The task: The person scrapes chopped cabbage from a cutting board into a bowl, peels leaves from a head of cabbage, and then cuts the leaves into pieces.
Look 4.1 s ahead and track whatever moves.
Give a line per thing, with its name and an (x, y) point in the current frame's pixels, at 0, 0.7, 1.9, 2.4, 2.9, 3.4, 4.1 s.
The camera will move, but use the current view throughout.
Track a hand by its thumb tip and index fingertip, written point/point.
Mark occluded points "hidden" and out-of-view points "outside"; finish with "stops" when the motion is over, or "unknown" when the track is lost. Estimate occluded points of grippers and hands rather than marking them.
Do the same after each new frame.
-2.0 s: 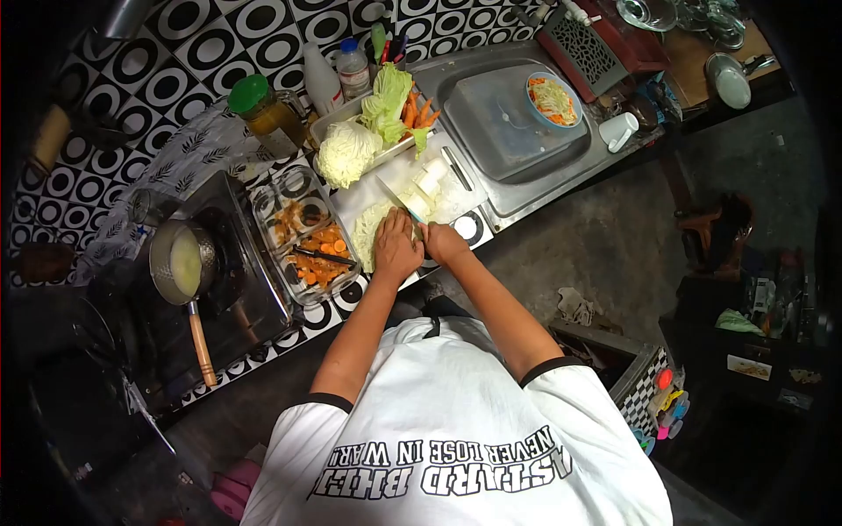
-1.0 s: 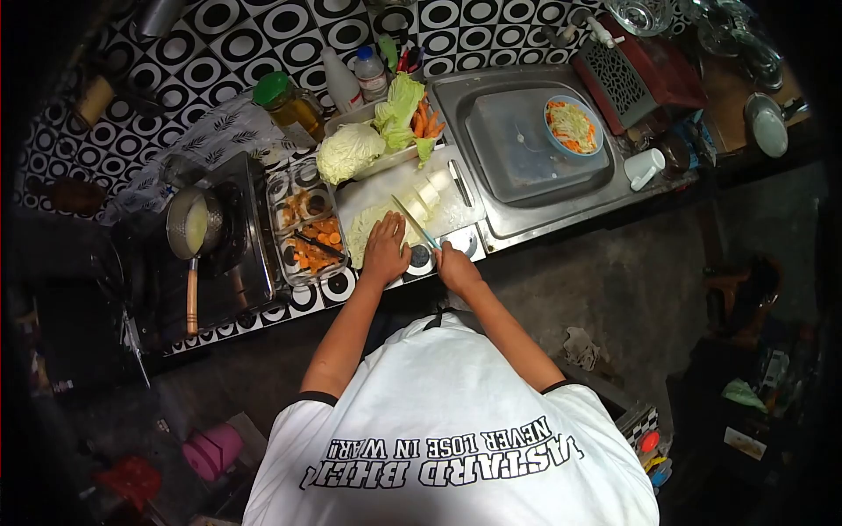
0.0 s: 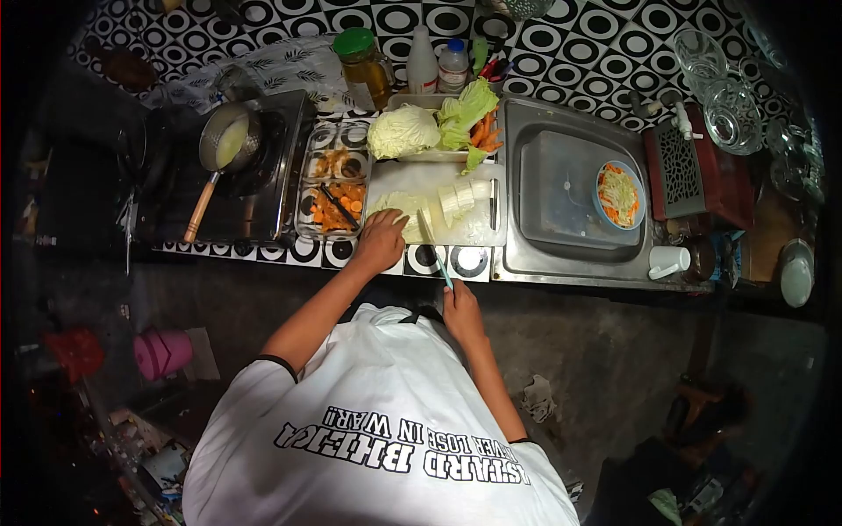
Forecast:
kitchen knife with light blue handle: (435, 251) (440, 244) (425, 233) stops
left hand: (398, 236)/(404, 217) (398, 231)/(402, 214) (414, 247)/(416, 216) stops
right hand: (448, 287)/(450, 289) (444, 284)/(447, 276) (434, 286)/(435, 250) stops

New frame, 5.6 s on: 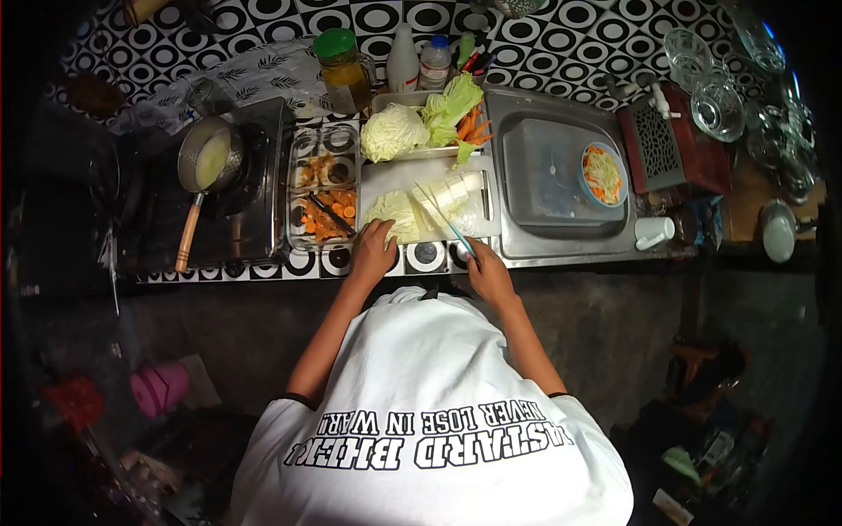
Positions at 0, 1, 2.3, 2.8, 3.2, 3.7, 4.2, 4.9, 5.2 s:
kitchen knife with light blue handle: (447, 222) (505, 202) (518, 216) (497, 216) (505, 204) (498, 212) (498, 212) (472, 216) (472, 220)
stack of pale cabbage leaves: (392, 217) (412, 214) stops
bunch of white cabbage stem pieces: (450, 193) (448, 191) (453, 191) (447, 199) (453, 194) (456, 196) (458, 197) (420, 202) (402, 188)
left hand: (394, 238)/(393, 222) (426, 202)/(415, 201) (444, 189)/(422, 188) (434, 184)/(420, 189) (447, 179)/(434, 191) (456, 175)/(435, 181) (458, 179)/(442, 180) (413, 180)/(409, 179) (382, 170)/(372, 169)
right hand: (470, 255)/(468, 239) (523, 226)/(514, 217) (538, 235)/(528, 224) (524, 237)/(514, 223) (528, 229)/(520, 217) (516, 236)/(508, 222) (517, 237)/(510, 222) (493, 244)/(486, 227) (490, 249)/(488, 233)

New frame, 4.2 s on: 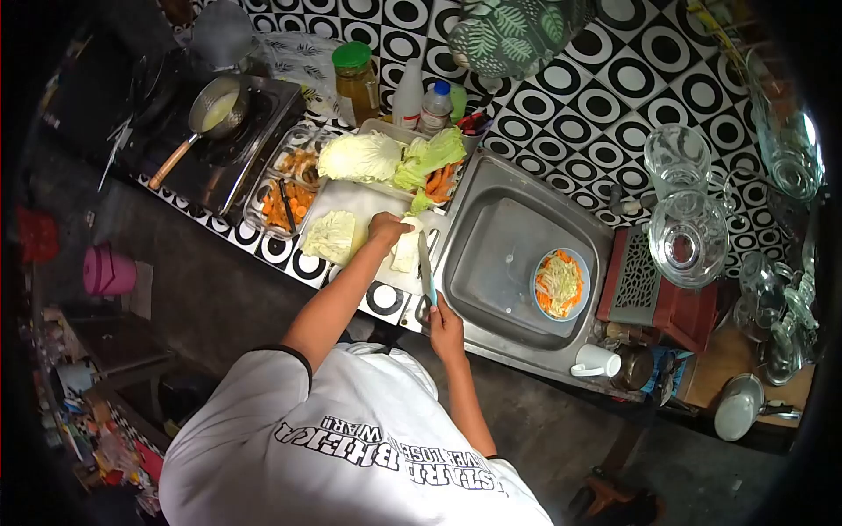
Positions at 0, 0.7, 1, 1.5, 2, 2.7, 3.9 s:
kitchen knife with light blue handle: (428, 274) (400, 266) (400, 271) (394, 278) (394, 276) (404, 280) (404, 252)
bunch of white cabbage stem pieces: (408, 245) (368, 233) (366, 215) (368, 204) (362, 199) stops
left hand: (413, 228)/(400, 223) (366, 209)/(366, 207) (352, 189)/(346, 184) (347, 187)/(342, 187) (330, 163)/(345, 165) (341, 252)/(334, 229) (335, 241)/(337, 231)
right hand: (434, 306)/(436, 289) (404, 301)/(408, 282) (400, 304)/(407, 289) (392, 316)/(401, 300) (404, 314)/(406, 296) (414, 315)/(415, 298) (400, 292)/(421, 265)

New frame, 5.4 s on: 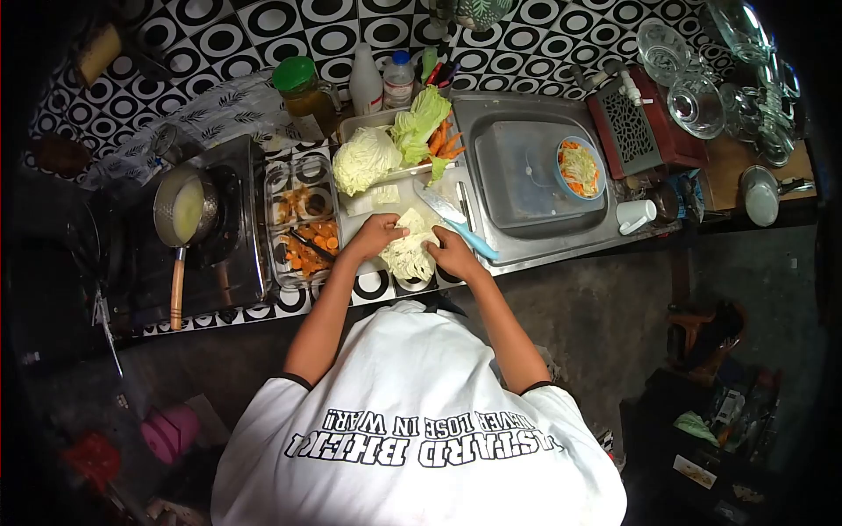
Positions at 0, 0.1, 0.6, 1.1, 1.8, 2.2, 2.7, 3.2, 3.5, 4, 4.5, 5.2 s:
kitchen knife with light blue handle: (455, 221) (455, 221) (455, 221) (455, 221) (455, 221) (455, 221) (455, 221) (455, 221) (455, 221) (454, 220) (462, 223) (437, 272)
stack of pale cabbage leaves: (409, 246) (414, 241) (433, 236) (445, 236) (418, 241) (416, 231) (391, 226) (394, 229) (396, 232) (404, 233) (407, 229) (410, 228)
left hand: (408, 232)/(408, 230) (411, 230)/(411, 227) (428, 235)/(424, 226) (429, 226)/(423, 222) (404, 238)/(400, 225) (399, 225)/(400, 207) (401, 257)/(408, 240) (402, 252)/(397, 233) (405, 248)/(401, 228) stops
right hand: (422, 244)/(428, 241) (427, 244)/(432, 238) (433, 232)/(432, 227) (444, 233)/(440, 229) (425, 247)/(430, 251) (441, 234)/(439, 222) (410, 221)/(407, 206) (414, 231)/(422, 228) (418, 233)/(426, 228) (460, 235)/(469, 216) (468, 246)/(473, 230) (453, 301)/(458, 290)

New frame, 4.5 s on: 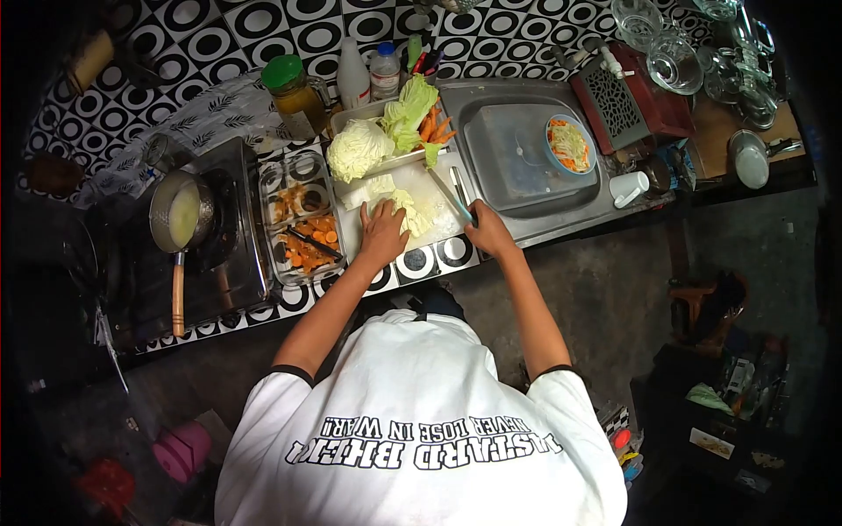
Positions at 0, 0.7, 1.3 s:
kitchen knife with light blue handle: (459, 205) (439, 255) (434, 247)
right hand: (467, 227)/(471, 212) (457, 283)/(461, 272) (459, 283)/(448, 250)

